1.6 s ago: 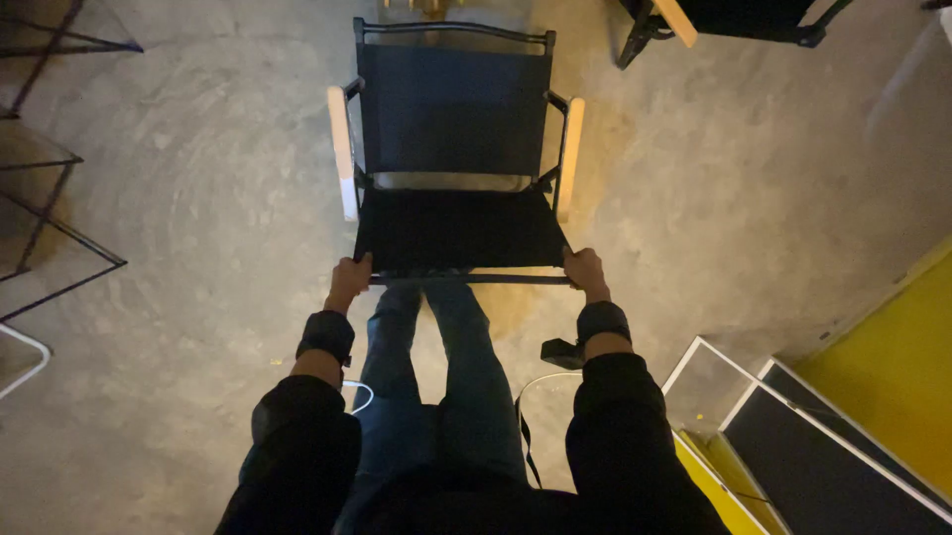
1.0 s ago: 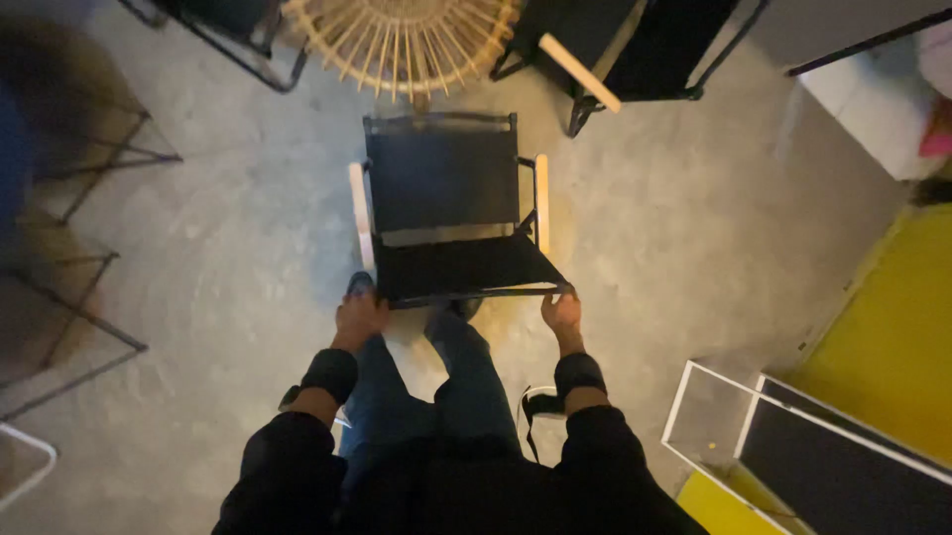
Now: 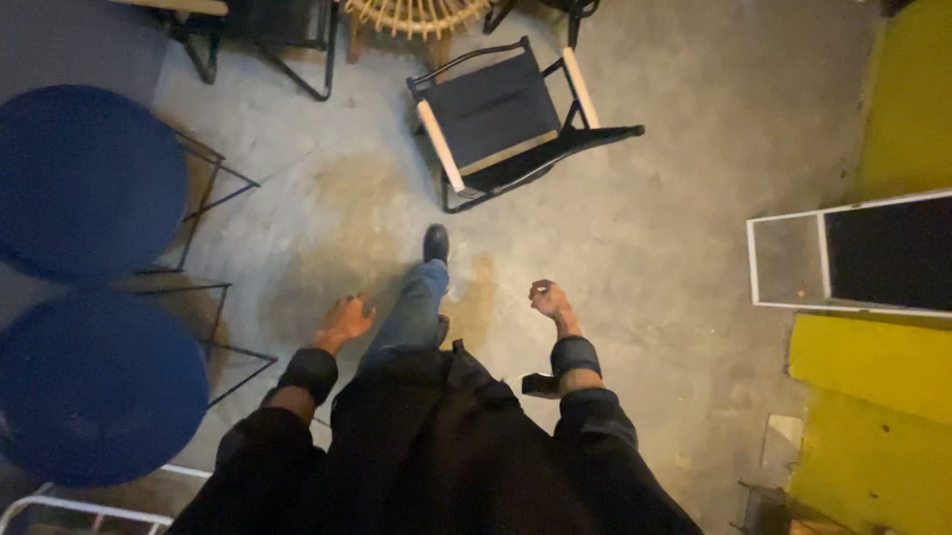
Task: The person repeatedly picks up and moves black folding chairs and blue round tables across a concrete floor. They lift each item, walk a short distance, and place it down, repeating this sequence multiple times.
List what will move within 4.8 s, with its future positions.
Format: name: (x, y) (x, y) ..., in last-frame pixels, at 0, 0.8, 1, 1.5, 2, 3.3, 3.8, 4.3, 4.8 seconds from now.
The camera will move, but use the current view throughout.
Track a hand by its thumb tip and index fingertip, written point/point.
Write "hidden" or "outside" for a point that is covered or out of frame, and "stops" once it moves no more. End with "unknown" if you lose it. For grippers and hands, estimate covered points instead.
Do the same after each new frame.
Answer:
blue round tray table: (86, 183) (86, 183) (86, 183) (86, 183) (118, 203) (133, 185) (198, 155) (274, 144) (322, 145)
left hand: (374, 310)/(366, 297) (235, 382)/(231, 376) (199, 391)/(196, 382) (192, 341)/(194, 346) (122, 287)/(116, 299) (117, 268)/(119, 282) (158, 224)/(159, 233) (223, 198)/(220, 199) (263, 185)/(260, 185)
right hand: (531, 293)/(528, 287) (422, 303)/(426, 300) (375, 294)/(378, 290) (304, 259)/(307, 257) (223, 172)/(242, 165) (218, 145)/(226, 143) (298, 146)/(305, 150) (371, 161)/(378, 165) (413, 176)/(417, 178)

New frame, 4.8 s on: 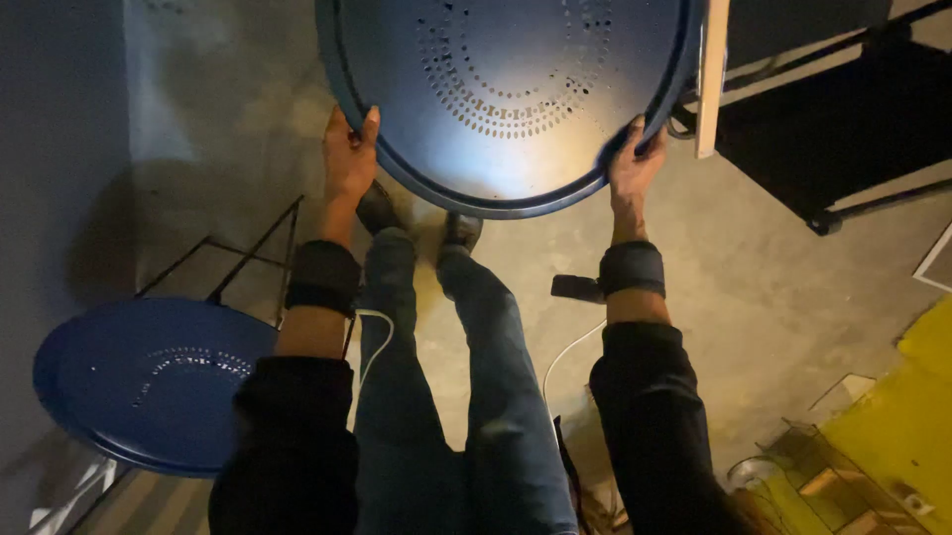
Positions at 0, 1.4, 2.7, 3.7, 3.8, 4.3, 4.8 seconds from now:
blue round tray table: (510, 52) (531, 124) stops
blue round tray table: (167, 383) (167, 383) (167, 383) (187, 413) (192, 407) (194, 406) (200, 395)
left hand: (375, 109)/(364, 98) (403, 285)/(384, 264) (361, 499)/(348, 479) (251, 465)/(242, 453) (240, 460)/(222, 451) (240, 458)/(216, 459) (236, 426)/(232, 429)
right hand: (641, 117)/(640, 117) (595, 273)/(595, 263) (513, 369)/(519, 352) (402, 386)/(401, 366) (382, 384)/(390, 363) (332, 395)/(344, 379) (335, 389)/(346, 383)

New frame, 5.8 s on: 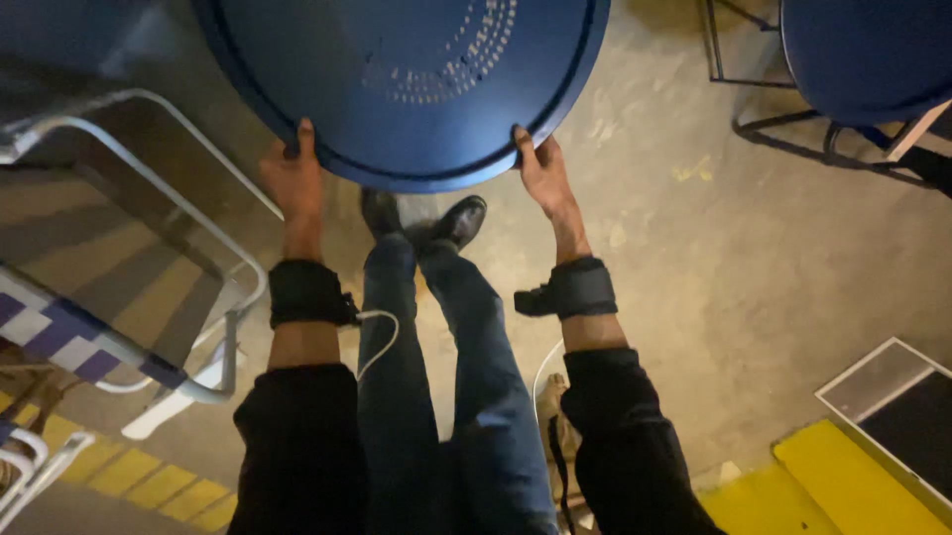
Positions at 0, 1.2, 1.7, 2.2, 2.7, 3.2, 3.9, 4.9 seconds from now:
blue round tray table: (870, 42) (870, 42) (870, 42) (870, 42) (870, 42) (870, 42) outside outside
blue round tray table: (409, 30) outside outside outside stops
left hand: (305, 121)/(299, 140) outside outside outside (455, 82)/(440, 47) (605, 76)/(604, 30) outside outside
right hand: (519, 125)/(515, 131) outside/(614, 10) outside (623, 10)/(611, 18) (652, 217)/(635, 218) (749, 218)/(731, 214) (860, 100)/(829, 105) (869, 119)/(828, 131)

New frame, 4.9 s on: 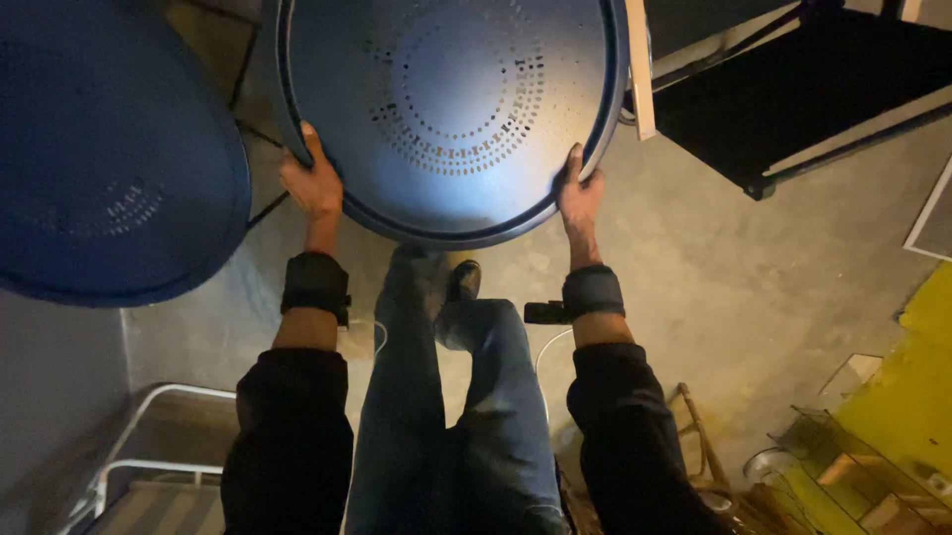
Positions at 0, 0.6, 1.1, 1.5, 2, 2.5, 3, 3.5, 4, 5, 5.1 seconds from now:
blue round tray table: (452, 86) (483, 253) (380, 333) (290, 388) (213, 403) (179, 373) (175, 361) (181, 349) (200, 350) (172, 357) (156, 379)
left hand: (308, 123)/(312, 146) (351, 290)/(352, 297) (290, 400)/(299, 394) (228, 461)/(240, 453) (196, 493)/(209, 481) (171, 477)/(197, 462) (167, 467)/(200, 458) (165, 467)/(184, 451) (178, 468)/(197, 454) (254, 460)/(255, 455) (248, 472)/(223, 460)
right hand: (575, 146)/(566, 159) (603, 283)/(595, 290) (514, 347)/(517, 338) (421, 379)/(433, 374) (315, 362)/(335, 353) (232, 321)/(262, 313) (196, 322)/(214, 296) (200, 315)/(216, 287) (220, 318)/(234, 292) (381, 356)/(390, 343) (395, 376)/(401, 361)

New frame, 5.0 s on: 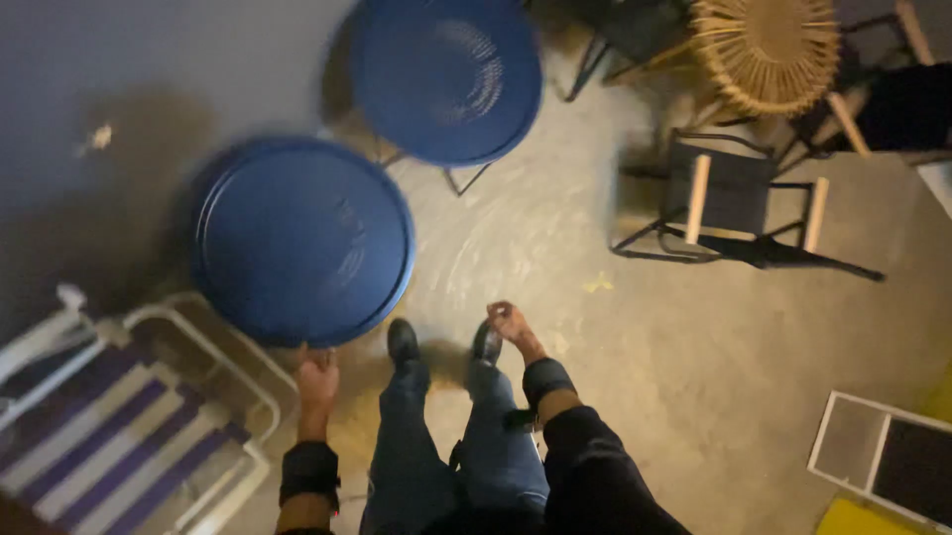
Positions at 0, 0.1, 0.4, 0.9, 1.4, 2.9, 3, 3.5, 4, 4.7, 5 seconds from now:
black folding chair with wooden armrests: (736, 208) (736, 208) (736, 208) (736, 208) (736, 208) (733, 202) (731, 204) (728, 203) (722, 206) (688, 210) (662, 195)
left hand: (336, 346)/(324, 351) (350, 337)/(327, 321) (400, 318)/(382, 290) (536, 323)/(526, 288) (642, 288)/(641, 255) (745, 260)/(736, 257) (741, 254)/(732, 247) (702, 251)/(686, 252) (701, 251)/(681, 260) (663, 225)/(645, 235) (632, 204)/(613, 213)
right hand: (486, 309)/(489, 308) (503, 318)/(504, 316) (561, 331)/(559, 332) (667, 349)/(661, 348) (731, 355)/(720, 354) (824, 265)/(824, 264) (822, 266)/(821, 264) (828, 257)/(821, 267) (821, 259)/(831, 278) (771, 289)/(771, 308) (746, 273)/(744, 294)

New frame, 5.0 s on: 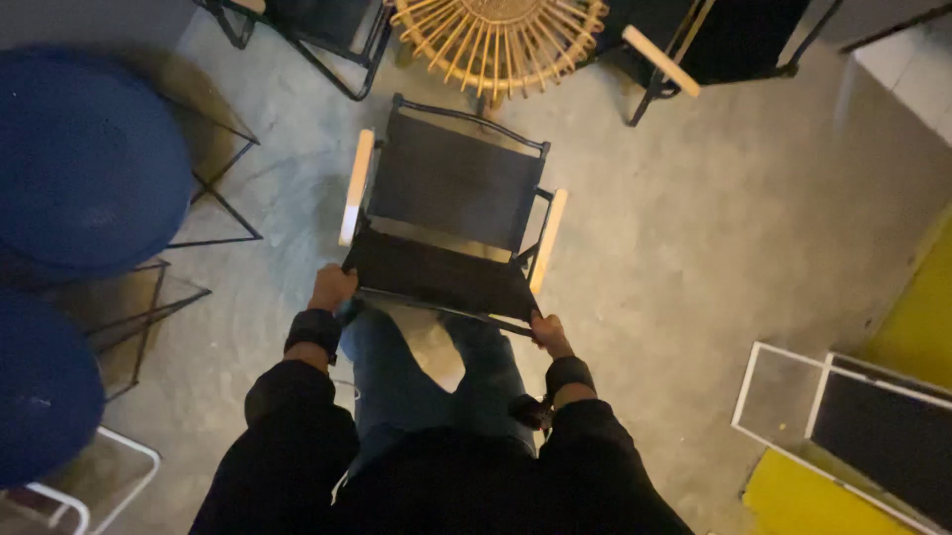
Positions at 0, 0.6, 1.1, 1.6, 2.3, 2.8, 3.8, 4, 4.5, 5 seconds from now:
black folding chair with wooden armrests: (449, 223) (409, 211) (408, 210) (404, 205) (390, 196) stops
left hand: (359, 273)/(346, 283) (297, 242)/(285, 254) (299, 236)/(289, 252) (298, 245)/(286, 242) (365, 306)/(375, 283) (506, 330)/(507, 313) (722, 217)/(719, 208) (768, 190)/(766, 180) (767, 127)/(754, 117) (713, 93)/(702, 95)
right hand: (531, 308)/(533, 331) (473, 310)/(473, 334) (471, 303)/(471, 325) (460, 314)/(467, 309) (512, 388)/(521, 377) (586, 443)/(590, 429) (793, 311)/(785, 307) (826, 265)/(819, 261) (843, 155)/(837, 153) (782, 41)/(772, 40)

